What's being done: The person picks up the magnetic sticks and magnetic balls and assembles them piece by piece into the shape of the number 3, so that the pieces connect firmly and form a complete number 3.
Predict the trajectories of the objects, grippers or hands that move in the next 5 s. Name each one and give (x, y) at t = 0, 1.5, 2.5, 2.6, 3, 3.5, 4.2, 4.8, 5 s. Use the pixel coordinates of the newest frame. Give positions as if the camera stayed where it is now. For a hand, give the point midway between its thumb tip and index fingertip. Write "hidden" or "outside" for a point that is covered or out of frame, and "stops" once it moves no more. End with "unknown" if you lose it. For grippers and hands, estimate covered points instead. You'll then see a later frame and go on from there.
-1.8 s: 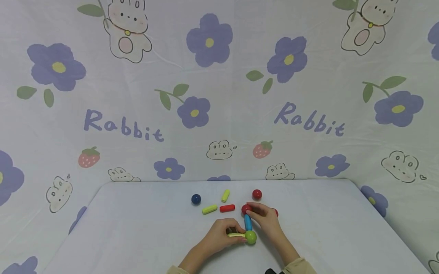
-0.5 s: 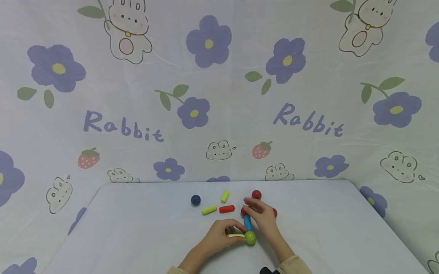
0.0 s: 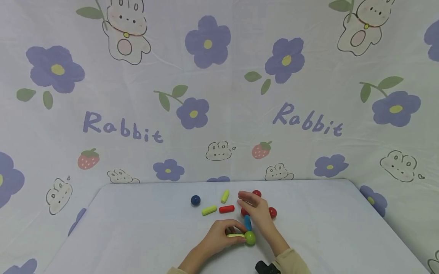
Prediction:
red magnetic stick: (227, 209) (226, 209) (226, 207) (226, 206) (232, 198) (240, 196) (244, 199) stops
right hand: (241, 191) (228, 200) (232, 198) (232, 197) (238, 191) (245, 188) (248, 191) stops

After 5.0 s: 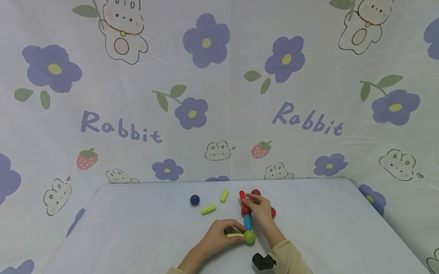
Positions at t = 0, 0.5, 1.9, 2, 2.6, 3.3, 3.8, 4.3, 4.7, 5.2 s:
red magnetic ball: (256, 193) (256, 193) (256, 193) (256, 193) (255, 194) (255, 193) (254, 189) (252, 185) (250, 186) (247, 186)
right hand: (247, 191) (250, 191) (254, 185) (254, 184) (254, 185) (254, 186) (254, 182) (253, 179) (251, 179) (249, 179)

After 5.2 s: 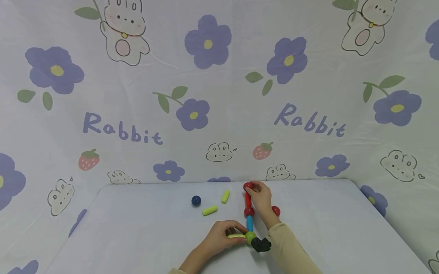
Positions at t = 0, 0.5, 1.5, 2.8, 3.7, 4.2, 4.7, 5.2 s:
left hand: (248, 225) (248, 225) (248, 226) (248, 226) (248, 226) (248, 225) (236, 205) (227, 193)
right hand: (250, 180) (250, 181) (249, 185) (247, 196) (249, 200) stops

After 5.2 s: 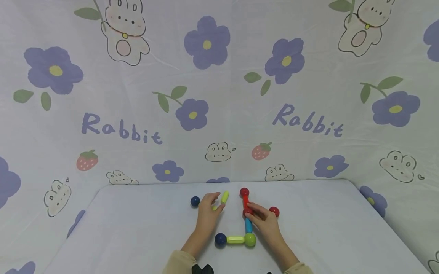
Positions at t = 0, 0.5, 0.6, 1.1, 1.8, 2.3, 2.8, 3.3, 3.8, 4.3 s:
yellow-green magnetic stick: (225, 197) (225, 197) (225, 197) (225, 197) (229, 195) stops
left hand: (226, 193) (228, 192) (229, 192) (228, 193) (231, 190) (233, 189) (233, 188) (233, 187) (237, 188) (248, 206)

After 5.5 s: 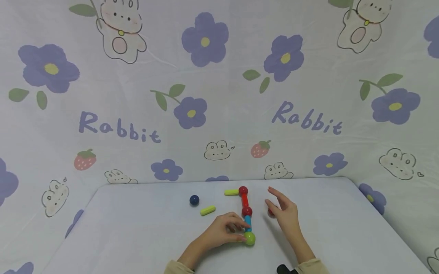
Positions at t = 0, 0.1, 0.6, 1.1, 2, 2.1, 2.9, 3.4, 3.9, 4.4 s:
red magnetic ball: (272, 212) (272, 212) (273, 210) (256, 197) (231, 203) (230, 204) (230, 206) (229, 204) stops
left hand: (248, 223) (248, 223) (248, 223) (248, 224) (248, 226) (248, 226) (248, 224) (236, 198) (234, 196) (231, 195)
right hand: (267, 190) (268, 192) (269, 201) (255, 189) (233, 196) (232, 197) (235, 193) (246, 194) (246, 198) (247, 198)

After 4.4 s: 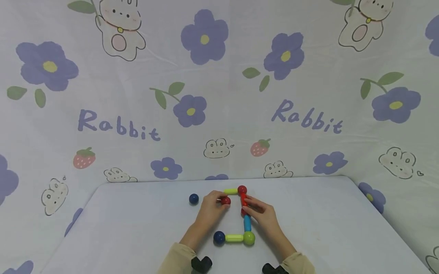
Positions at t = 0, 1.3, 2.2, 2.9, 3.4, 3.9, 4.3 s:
red magnetic ball: (226, 202) (219, 191) stops
left hand: (231, 194) (227, 185) (228, 186) (228, 186) (228, 184) (226, 185) (222, 191)

